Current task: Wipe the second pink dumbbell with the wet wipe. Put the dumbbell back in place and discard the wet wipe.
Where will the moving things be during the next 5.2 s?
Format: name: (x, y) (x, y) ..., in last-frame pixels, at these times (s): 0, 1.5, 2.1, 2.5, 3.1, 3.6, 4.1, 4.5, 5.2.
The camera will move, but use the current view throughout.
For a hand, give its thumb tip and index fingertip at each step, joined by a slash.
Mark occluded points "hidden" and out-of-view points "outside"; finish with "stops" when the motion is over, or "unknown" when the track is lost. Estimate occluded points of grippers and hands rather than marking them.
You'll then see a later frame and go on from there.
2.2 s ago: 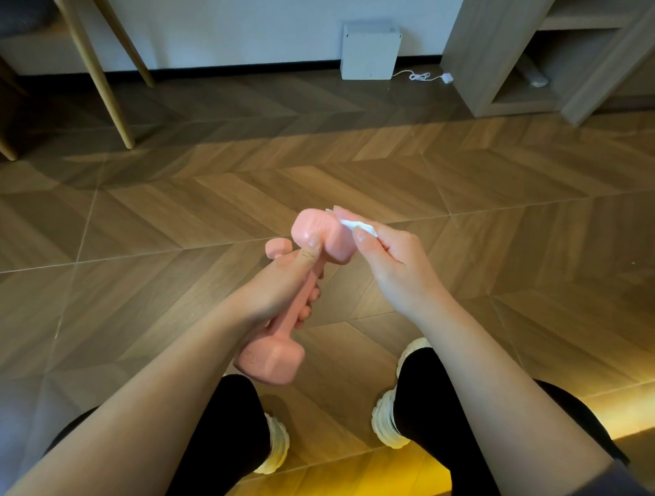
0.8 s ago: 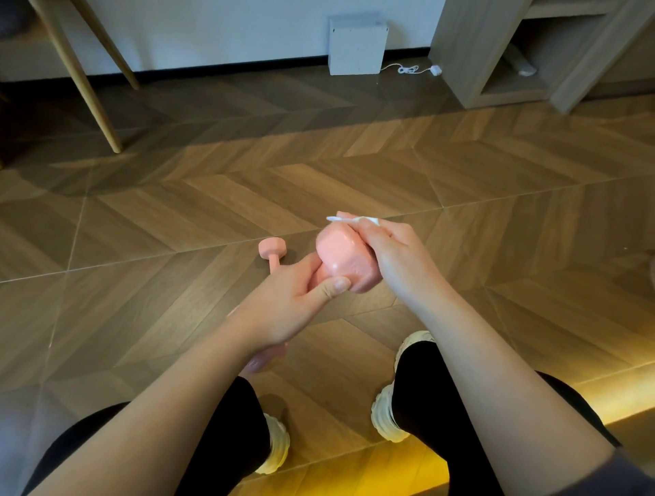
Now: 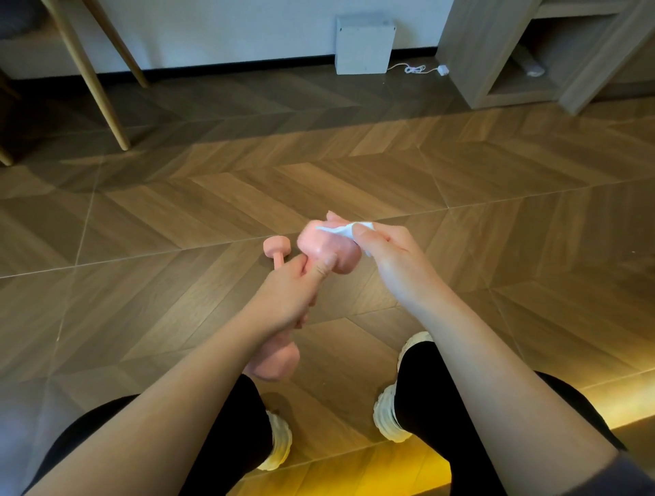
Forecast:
pink dumbbell: (301, 300) (329, 265) (331, 261) (396, 181) (528, 47) (551, 10) (559, 14) (512, 68) (457, 100)
pink dumbbell: (278, 261) (282, 261) (291, 255) (362, 132) outside outside outside (511, 41) (457, 78)
white wet wipe: (346, 229) (353, 283) (355, 277) (409, 215) (554, 48) (573, 11) (574, 15) (532, 50) (486, 89)
left hand: (331, 247)/(325, 276) (282, 260)/(275, 265) (293, 263)/(293, 270) (355, 167)/(355, 175) (475, 49)/(471, 65) (510, 10)/(511, 11) (523, 17)/(527, 27) (488, 66)/(486, 79) (440, 93)/(444, 99)
right hand: (351, 229)/(319, 231) (325, 266)/(326, 272) (328, 262)/(327, 265) (396, 185)/(390, 186) (528, 49)/(523, 52) (551, 10)/(547, 14) (559, 14)/(554, 20) (513, 64)/(507, 74) (457, 100)/(455, 105)

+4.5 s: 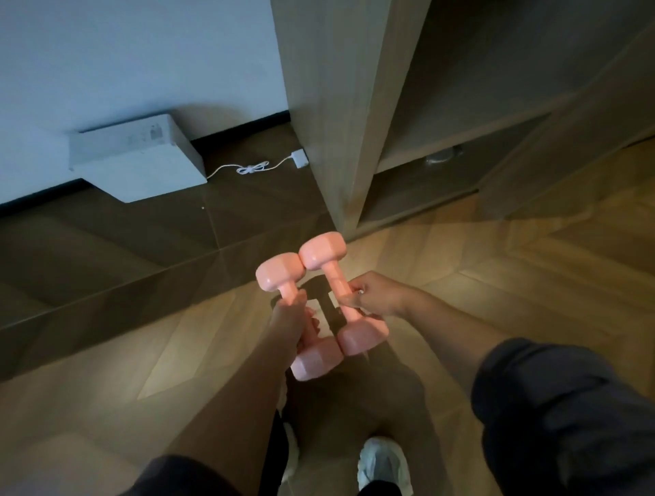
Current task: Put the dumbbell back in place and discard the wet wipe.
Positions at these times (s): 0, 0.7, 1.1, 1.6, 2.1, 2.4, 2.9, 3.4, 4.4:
pink dumbbell: (342, 291) (312, 241) (308, 225) (307, 225) (312, 222) (320, 221) (318, 217) stops
pink dumbbell: (299, 316) (284, 254) (281, 238) (283, 236) (286, 228) (292, 226) stops
white wet wipe: (348, 322) (336, 258) (332, 239) hidden hidden hidden hidden hidden hidden
left hand: (300, 291)/(306, 304) (281, 237)/(290, 246) (277, 221)/(287, 229) (292, 249)/(281, 229) (302, 258)/(299, 238) (308, 257)/(305, 236) (309, 256)/(303, 232) (311, 251)/(307, 233) (316, 247)/(309, 231)
right hand: (338, 298)/(340, 296) (309, 244)/(311, 247) (308, 231)/(307, 236) (306, 246)/(306, 233) (327, 246)/(313, 230) (336, 247)/(323, 231) (342, 252)/(327, 234) (340, 239)/(324, 220) (340, 236)/(322, 220)

